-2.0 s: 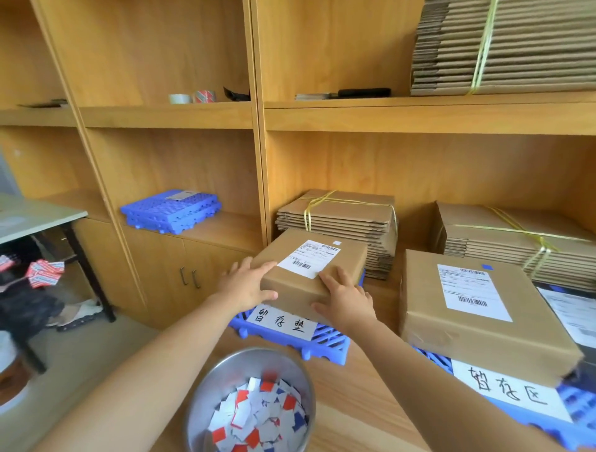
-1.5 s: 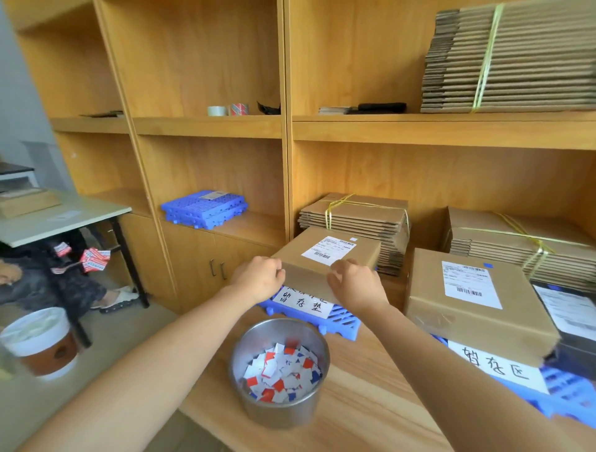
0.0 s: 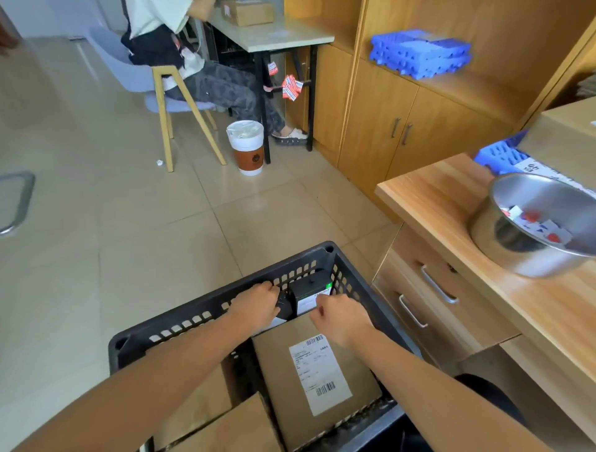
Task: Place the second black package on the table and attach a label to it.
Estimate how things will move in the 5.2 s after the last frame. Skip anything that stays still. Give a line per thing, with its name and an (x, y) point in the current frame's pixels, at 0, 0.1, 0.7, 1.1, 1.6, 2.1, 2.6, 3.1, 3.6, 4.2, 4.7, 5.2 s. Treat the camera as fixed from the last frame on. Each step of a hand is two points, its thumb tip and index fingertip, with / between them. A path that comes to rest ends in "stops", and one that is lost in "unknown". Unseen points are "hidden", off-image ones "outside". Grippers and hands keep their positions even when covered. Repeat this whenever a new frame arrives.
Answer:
black plastic mailer bag: (279, 312) (280, 311) (310, 323) (554, 372) outside outside outside outside stops
left hand: (278, 304)/(274, 293) (269, 308)/(272, 292) (331, 267)/(333, 262) (486, 239)/(478, 218) outside outside outside outside outside (500, 192)/(504, 183) (508, 191)/(508, 184) (575, 182)/(580, 184)
right hand: (318, 308)/(323, 314) (317, 309)/(323, 316) (329, 287)/(335, 281) (528, 262)/(551, 285) outside outside outside outside outside (540, 227)/(538, 237) (512, 231)/(526, 236) outside

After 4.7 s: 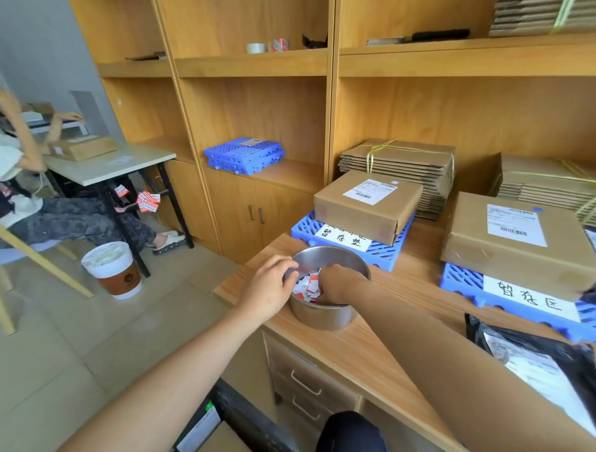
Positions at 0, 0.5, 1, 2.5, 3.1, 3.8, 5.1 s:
small red sticker: hidden hidden (517, 324) (541, 342) (540, 343) (535, 345) (542, 332)
left hand: (293, 270)/(296, 263) (320, 256)/(325, 254) (507, 307)/(513, 330) (528, 341)/(536, 343) (536, 343)/(542, 348) (529, 346)/(527, 349) (534, 329)/(536, 331)
right hand: (318, 294)/(327, 294) (357, 271)/(362, 279) (531, 330)/(528, 328) (546, 344)/(552, 355) (549, 346)/(543, 353) (536, 346)/(535, 355) (549, 335)/(546, 341)

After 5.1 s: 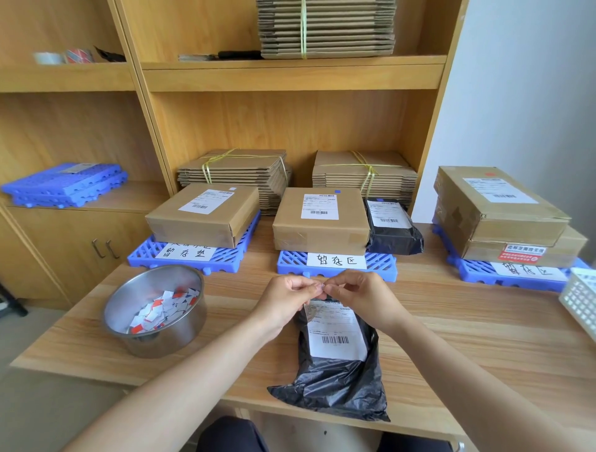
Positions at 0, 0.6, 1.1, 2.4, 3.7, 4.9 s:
small red sticker: (324, 286) (354, 279) (344, 294) (361, 288) (362, 286) (349, 297)
white sticker backing paper: (321, 287) (313, 287) (279, 313) hidden hidden hidden
left hand: (321, 286)/(324, 287) (306, 289)/(309, 296) (271, 308)/(273, 317) (350, 293)/(345, 292) (334, 301)/(344, 292) (347, 286)/(349, 291)
right hand: (326, 287)/(324, 293) (359, 275)/(359, 286) (353, 293)/(350, 298) (362, 289)/(365, 284) (363, 288)/(359, 285) (348, 297)/(357, 301)

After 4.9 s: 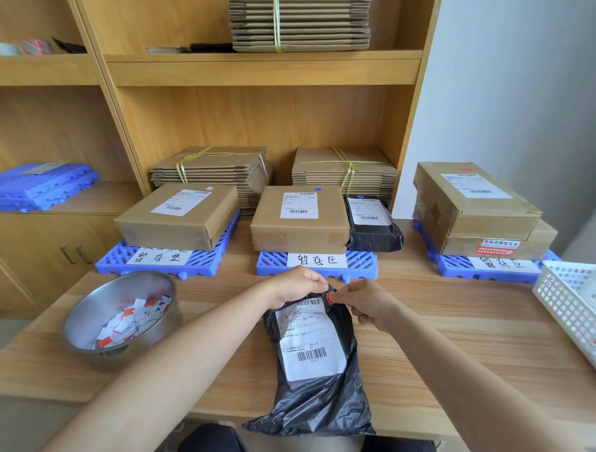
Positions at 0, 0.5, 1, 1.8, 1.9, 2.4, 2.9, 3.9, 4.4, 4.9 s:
black plastic mailer bag: (312, 363) (310, 365) (311, 369) (310, 372) (310, 372) (314, 369) (353, 328) (581, 188) (567, 201) (554, 196)
small red sticker: (330, 298) (330, 297) (331, 299) (329, 299) (329, 299) (334, 299) (352, 252) (585, 153) (556, 181) (541, 180)
cardboard box with red sticker: (475, 199) (475, 199) (475, 199) (475, 199) (475, 199) (475, 199) (475, 199) (475, 199) (486, 186) (481, 184)
left hand: (327, 286)/(329, 292) (329, 289)/(327, 293) (328, 291)/(330, 296) (330, 307)/(322, 308) (331, 307)/(324, 308) (333, 298)/(332, 301) (348, 251)/(349, 259) (487, 199)/(481, 192) (502, 216)/(494, 198) (487, 212)/(482, 195)
right hand: (328, 298)/(337, 302) (336, 294)/(335, 300) (329, 296)/(331, 303) (328, 297)/(336, 300) (328, 296)/(333, 299) (337, 299)/(346, 305) (364, 321)/(360, 308) (588, 194)/(584, 196) (574, 207)/(573, 213) (542, 211)/(533, 211)

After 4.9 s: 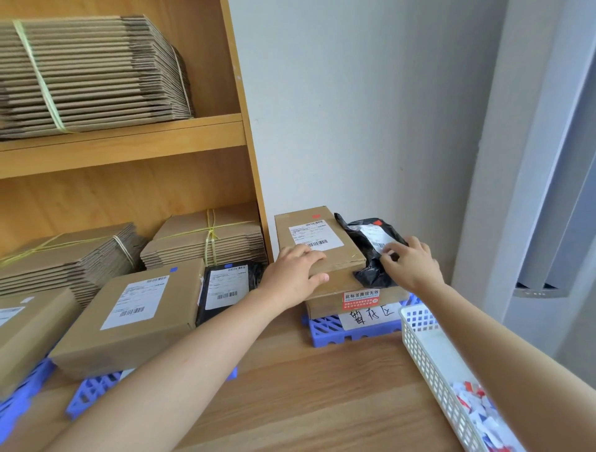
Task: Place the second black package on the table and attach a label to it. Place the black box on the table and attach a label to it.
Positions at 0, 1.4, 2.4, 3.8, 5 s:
left hand: (327, 272)/(324, 251) outside unknown
right hand: (385, 255)/(382, 254) (54, 421)/(78, 435) unknown

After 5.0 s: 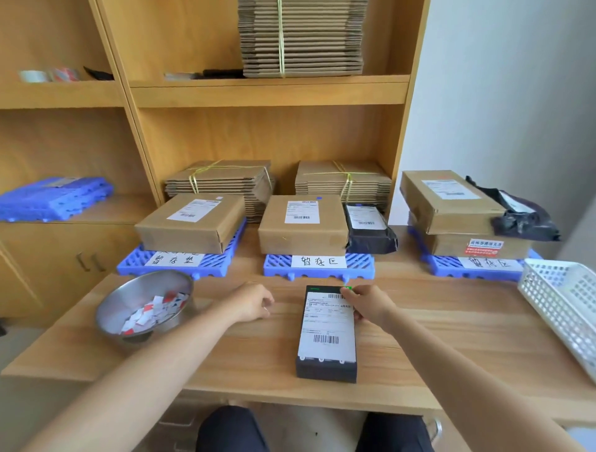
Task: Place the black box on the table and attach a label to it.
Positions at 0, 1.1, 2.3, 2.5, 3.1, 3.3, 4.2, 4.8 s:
left hand: (268, 314)/(271, 304) (319, 281)/(321, 285) (534, 308)/(537, 308) (524, 301)/(529, 304) (453, 290)/(455, 295) (403, 283)/(405, 286) (202, 326)/(207, 325) (170, 302)/(179, 304)
right hand: (344, 289)/(349, 306) (353, 287)/(351, 287) outside outside (531, 302)/(536, 314) (499, 287)/(501, 287) (236, 317)/(242, 326) (208, 308)/(211, 317)

